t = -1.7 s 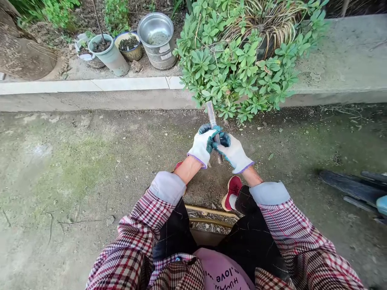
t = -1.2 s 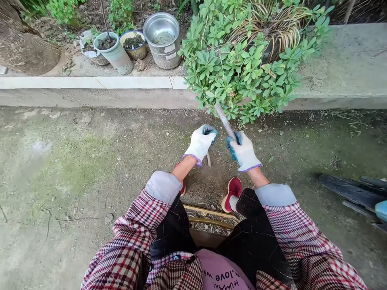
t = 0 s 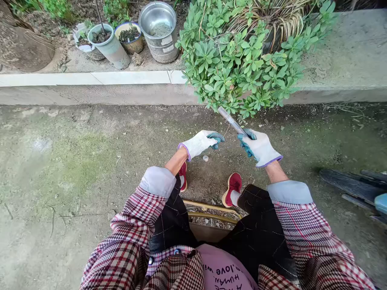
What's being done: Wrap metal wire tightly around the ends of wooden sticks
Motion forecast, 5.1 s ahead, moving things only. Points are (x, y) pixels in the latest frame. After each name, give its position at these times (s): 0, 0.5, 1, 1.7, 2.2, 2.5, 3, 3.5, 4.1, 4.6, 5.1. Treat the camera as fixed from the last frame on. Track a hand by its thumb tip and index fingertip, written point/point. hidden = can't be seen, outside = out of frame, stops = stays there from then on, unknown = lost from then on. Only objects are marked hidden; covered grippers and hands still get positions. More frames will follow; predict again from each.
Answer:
long wire-wrapped wooden stick: (236, 126) (218, 159) (227, 140) (217, 162) (228, 131) (227, 131) (219, 158) (229, 134) (216, 160) (228, 135) (233, 125)
short wire-wrapped wooden stick: (206, 158) (199, 159) (193, 160) (195, 158) (196, 157) (225, 144) (187, 157) (222, 140) (209, 149) (199, 157) (223, 145)
left hand: (218, 144)/(222, 144) (211, 147)/(214, 146) (212, 146)/(216, 147) (214, 150)/(214, 150) (216, 144)/(219, 145) (221, 144)/(221, 147) (215, 149)/(213, 150) (218, 146)/(222, 147) (212, 146)/(215, 147) (217, 146)/(219, 148) (205, 145)/(215, 128)
right hand: (237, 136)/(239, 138) (232, 167)/(234, 167) (235, 148)/(236, 149) (231, 169)/(233, 169) (233, 142)/(232, 141) (232, 145)/(234, 144) (232, 165)/(234, 166) (234, 145)/(235, 145) (232, 169)/(234, 168) (234, 146)/(234, 146) (237, 143)/(239, 141)

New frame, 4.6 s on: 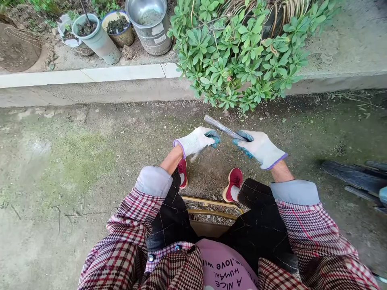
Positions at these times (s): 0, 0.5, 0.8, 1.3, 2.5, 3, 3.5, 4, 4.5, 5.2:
long wire-wrapped wooden stick: (227, 130) (230, 121) (262, 94) (311, 83) (229, 129) (238, 118) (239, 117) (217, 165) (233, 129) (223, 151)
short wire-wrapped wooden stick: (197, 155) (222, 141) (224, 139) (211, 124) hidden (210, 156) (203, 162) (198, 156) (206, 162) (204, 160)
left hand: (215, 143)/(218, 144) (203, 142)/(213, 124) (222, 151)/(224, 142) (218, 126)/(224, 132) (220, 132)/(223, 124) (230, 140)/(235, 130) (226, 139)/(226, 138) (215, 143)/(216, 145) (218, 144)/(221, 145) (211, 139)/(213, 142)
right hand: (233, 142)/(233, 142) (235, 140)/(238, 137) (260, 124)/(251, 122) (274, 123)/(266, 119) (226, 152)/(229, 148) (232, 145)/(232, 139) (237, 136)/(247, 137) (234, 173)/(235, 172) (238, 142)/(240, 144) (237, 159)/(238, 160)

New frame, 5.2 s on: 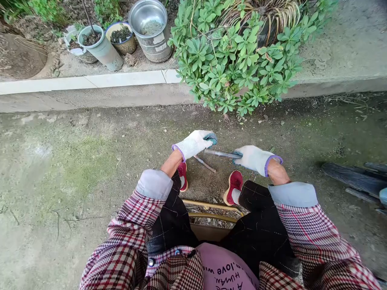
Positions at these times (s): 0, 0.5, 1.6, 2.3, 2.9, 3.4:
long wire-wrapped wooden stick: (223, 154) (232, 129) (222, 153) (230, 132) (229, 144) (222, 153)
right hand: (236, 161)/(238, 162) (238, 149)/(235, 145) (232, 165)/(234, 162) (233, 147)/(232, 143) (237, 154)/(238, 153) (233, 165)/(232, 162)

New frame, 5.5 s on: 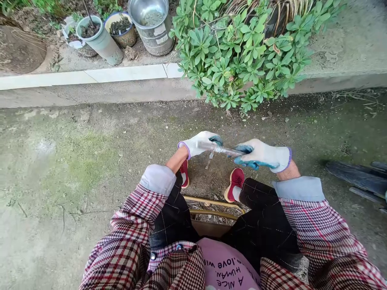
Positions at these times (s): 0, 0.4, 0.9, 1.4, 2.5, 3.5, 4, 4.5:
long wire-wrapped wooden stick: (223, 150) (222, 154) (232, 125) (218, 155) (223, 148) (226, 127) (236, 122) (250, 115)
short wire-wrapped wooden stick: (210, 158) (204, 159) (205, 156) hidden hidden (212, 145) (209, 145) (214, 158)
left hand: (216, 147)/(220, 147) (213, 147)/(217, 148) (218, 141)/(224, 139) (211, 143)/(215, 144) (214, 144)/(213, 145) (219, 137)/(223, 136) (225, 139)/(228, 139) (227, 140)/(230, 140)
right hand: (233, 163)/(235, 160) (236, 160)/(237, 161) (234, 139)/(236, 138) (231, 169)/(232, 165) (234, 161)/(234, 158) (228, 143)/(231, 140) (237, 141)/(234, 135) (245, 134)/(242, 127)

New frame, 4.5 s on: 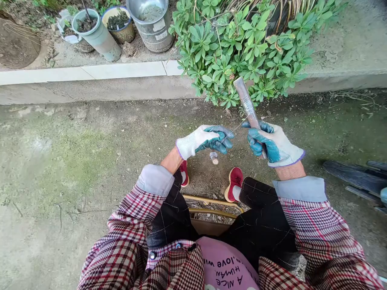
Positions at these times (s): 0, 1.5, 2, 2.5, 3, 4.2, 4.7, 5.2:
short wire-wrapped wooden stick: (214, 157) (216, 158) (210, 145) hidden hidden hidden hidden hidden
left hand: (227, 139)/(231, 139) (229, 138)/(232, 142) (229, 135)/(224, 136) (226, 135)/(221, 137) (221, 136)/(215, 136) (218, 131)/(218, 136) (226, 140)/(227, 141) (221, 133)/(221, 138)

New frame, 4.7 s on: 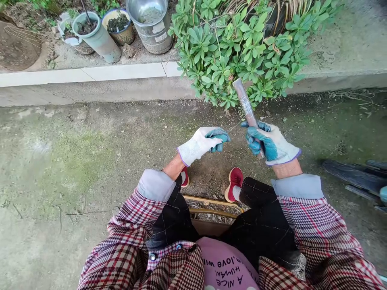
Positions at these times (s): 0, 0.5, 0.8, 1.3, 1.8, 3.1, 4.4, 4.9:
long wire-wrapped wooden stick: (249, 114) (246, 115) (247, 115) (251, 115) (219, 165) (237, 120) (222, 151) (230, 136)
left hand: (226, 140)/(227, 141) (221, 133)/(221, 138) (222, 145)/(226, 144) (220, 143)/(225, 142) (213, 146)/(214, 148) (215, 144)/(216, 147) (214, 143)/(217, 145) (216, 144)/(219, 145)
right hand: (245, 131)/(243, 127) (243, 133)/(240, 127) (244, 134)/(241, 130) (249, 132)/(245, 130) (233, 170)/(236, 168) (241, 138)/(237, 137) (232, 161)/(229, 160) (237, 144)/(239, 146)

